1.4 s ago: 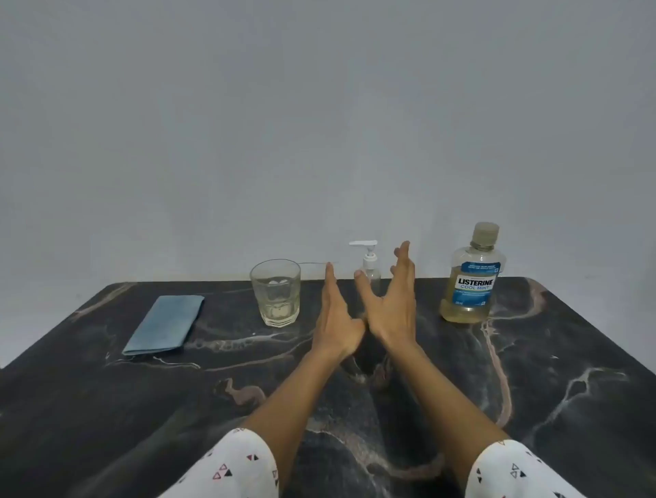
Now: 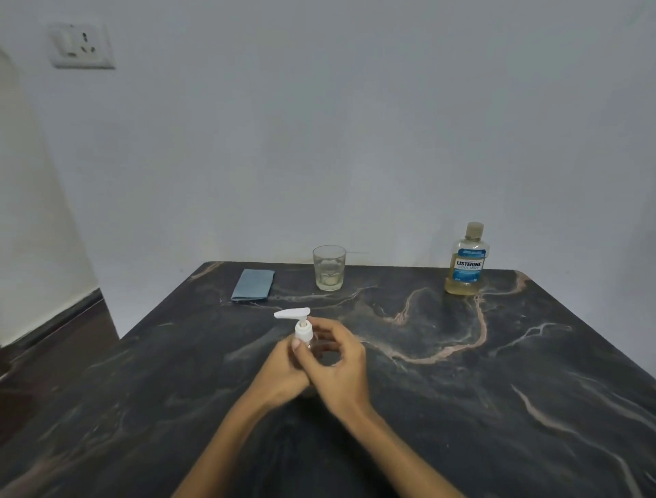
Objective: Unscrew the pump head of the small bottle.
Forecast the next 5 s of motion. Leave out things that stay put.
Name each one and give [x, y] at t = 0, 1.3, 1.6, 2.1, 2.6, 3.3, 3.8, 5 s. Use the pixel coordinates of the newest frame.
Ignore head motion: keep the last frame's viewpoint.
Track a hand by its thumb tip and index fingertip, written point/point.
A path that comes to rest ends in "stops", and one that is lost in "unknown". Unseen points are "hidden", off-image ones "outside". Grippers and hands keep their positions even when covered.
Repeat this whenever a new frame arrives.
small clear plastic bottle: [306, 354] [296, 350] [295, 351] [300, 351] [296, 348] stops
left hand: [322, 363]/[339, 342] [320, 346]/[328, 340] [320, 344]/[328, 337] [316, 357]/[325, 351] [321, 347]/[328, 336] [322, 337]/[331, 340] [320, 343]/[325, 342] [323, 337]/[329, 343]
right hand: [296, 340]/[304, 317] [295, 327]/[294, 316] [295, 327]/[293, 315] [312, 319]/[293, 323] [300, 326]/[296, 319] [291, 330]/[289, 321] [297, 328]/[295, 321] [294, 322]/[287, 314]

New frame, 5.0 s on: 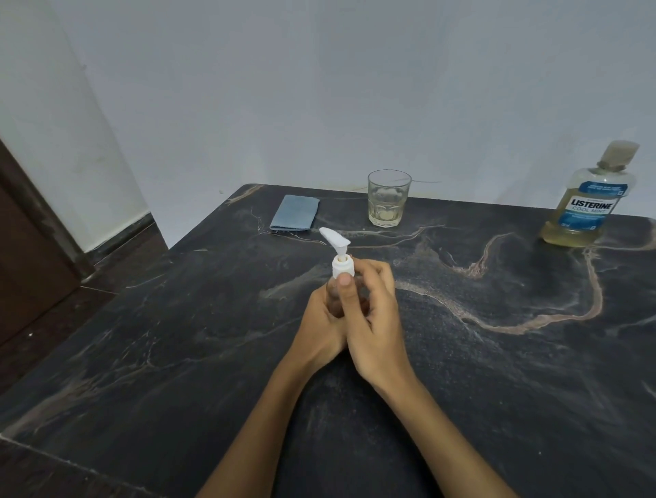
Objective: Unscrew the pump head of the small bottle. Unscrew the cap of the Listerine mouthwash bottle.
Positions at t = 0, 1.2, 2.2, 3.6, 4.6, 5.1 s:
small clear plastic bottle: [337, 299] [354, 296] stops
white pump head with tube: [342, 265] [418, 222] [375, 256] [320, 281] [321, 284] [339, 287]
left hand: [377, 290]/[385, 300] [366, 330]/[370, 311] [367, 329]/[369, 308] [379, 327]/[371, 282] [377, 330]/[370, 289] [390, 332]/[352, 261]
right hand: [340, 270]/[332, 257] [411, 234]/[387, 208] [387, 273]/[381, 250] [379, 295]/[357, 273] [386, 296]/[377, 272] [392, 309]/[397, 253]

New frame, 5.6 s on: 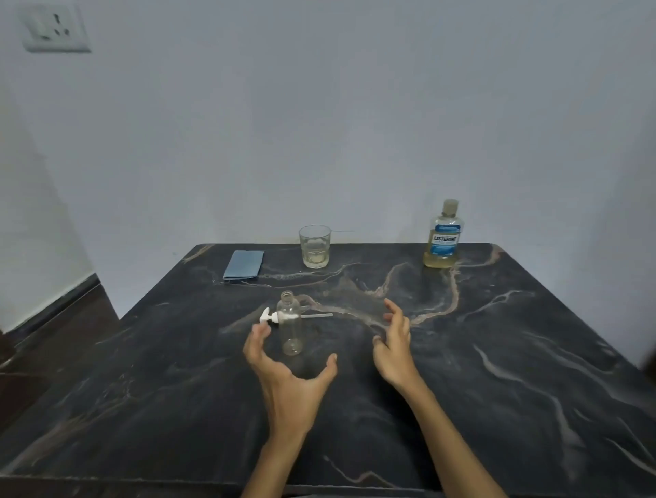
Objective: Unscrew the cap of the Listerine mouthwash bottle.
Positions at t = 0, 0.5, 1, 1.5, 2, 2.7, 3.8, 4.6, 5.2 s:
Listerine mouthwash bottle: [444, 241] [444, 241] [444, 241] [441, 241] [440, 242] [410, 254] [392, 321] stops
translucent mouthwash cap: [450, 207] [450, 207] [450, 207] [446, 207] [445, 209] [415, 208] [394, 274] stops
left hand: [336, 359]/[266, 319] [447, 352]/[404, 297] [442, 284]/[413, 246] [444, 269]/[416, 240] [453, 253]/[432, 231] [407, 271]/[394, 233] [383, 335]/[380, 306] [384, 341]/[382, 313] [382, 342]/[380, 317]
right hand: [379, 340]/[381, 299] [463, 337]/[469, 303] [454, 275]/[470, 253] [437, 265]/[460, 235] [443, 267]/[455, 235] [420, 271]/[432, 240] [406, 339]/[415, 304] [426, 278]/[429, 266] [387, 280]/[405, 276]

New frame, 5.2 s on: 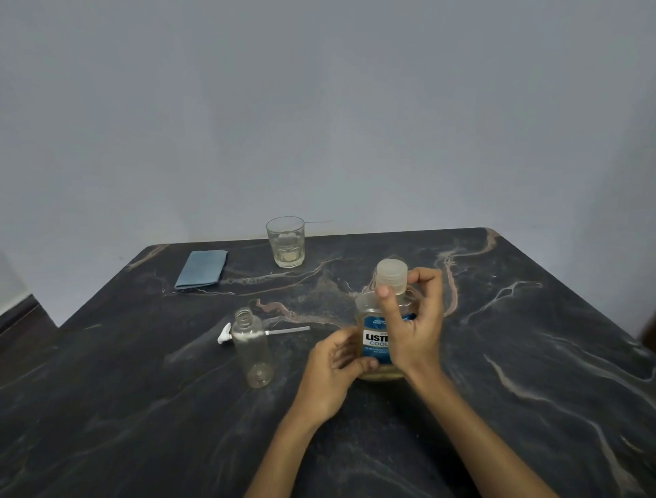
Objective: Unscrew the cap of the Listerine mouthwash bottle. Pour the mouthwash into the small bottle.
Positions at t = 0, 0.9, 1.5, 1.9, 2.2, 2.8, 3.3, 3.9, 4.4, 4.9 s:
translucent mouthwash cap: [391, 275] [391, 275] [392, 273] [392, 272] [390, 268] [440, 259] [449, 314] stops
left hand: [377, 363]/[373, 329] [377, 361]/[374, 328] [378, 360]/[376, 328] [378, 359]/[375, 329] [377, 359]/[375, 327] [377, 361]/[373, 329] [377, 361]/[375, 330] [378, 362]/[373, 329] [380, 369]/[371, 331] [375, 380]/[366, 333]
right hand: [382, 286]/[406, 279] [414, 279]/[397, 259] [406, 280]/[387, 273] [382, 283]/[405, 268] [393, 275]/[393, 264] [429, 261]/[452, 264] [436, 312]/[445, 298] [435, 316]/[442, 295] [494, 258]/[498, 248] [352, 351]/[418, 283]

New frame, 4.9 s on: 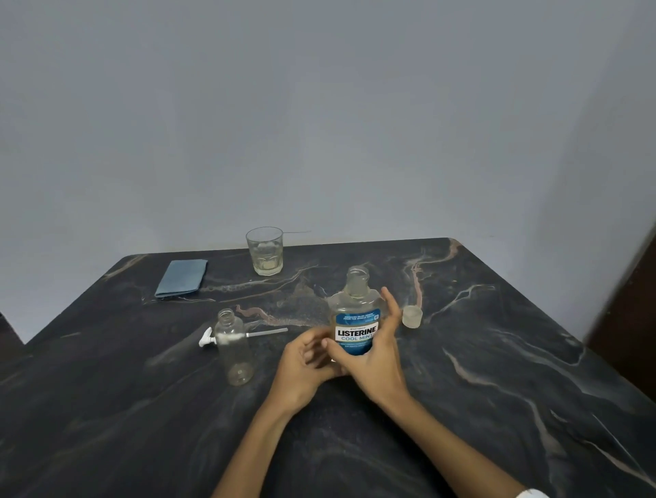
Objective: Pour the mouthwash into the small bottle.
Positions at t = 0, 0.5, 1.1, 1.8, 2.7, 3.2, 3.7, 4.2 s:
small clear plastic bottle: [234, 348] [234, 348] [285, 330] [351, 327] [357, 329] [358, 327] [365, 329] [364, 329]
Listerine mouthwash bottle: [357, 328] [398, 323] [400, 322] [425, 317] [427, 306] stops
left hand: [347, 372]/[339, 331] [246, 357]/[163, 351] [313, 338]/[293, 323] [374, 339]/[359, 328] [381, 341]/[364, 328] [381, 341]/[364, 324] [388, 344]/[368, 325] [388, 344]/[370, 324]
right hand: [325, 345]/[382, 284] [366, 337]/[414, 286] [369, 333]/[418, 288] [391, 325]/[443, 293] [402, 319]/[442, 279] [411, 325]/[436, 274] stops

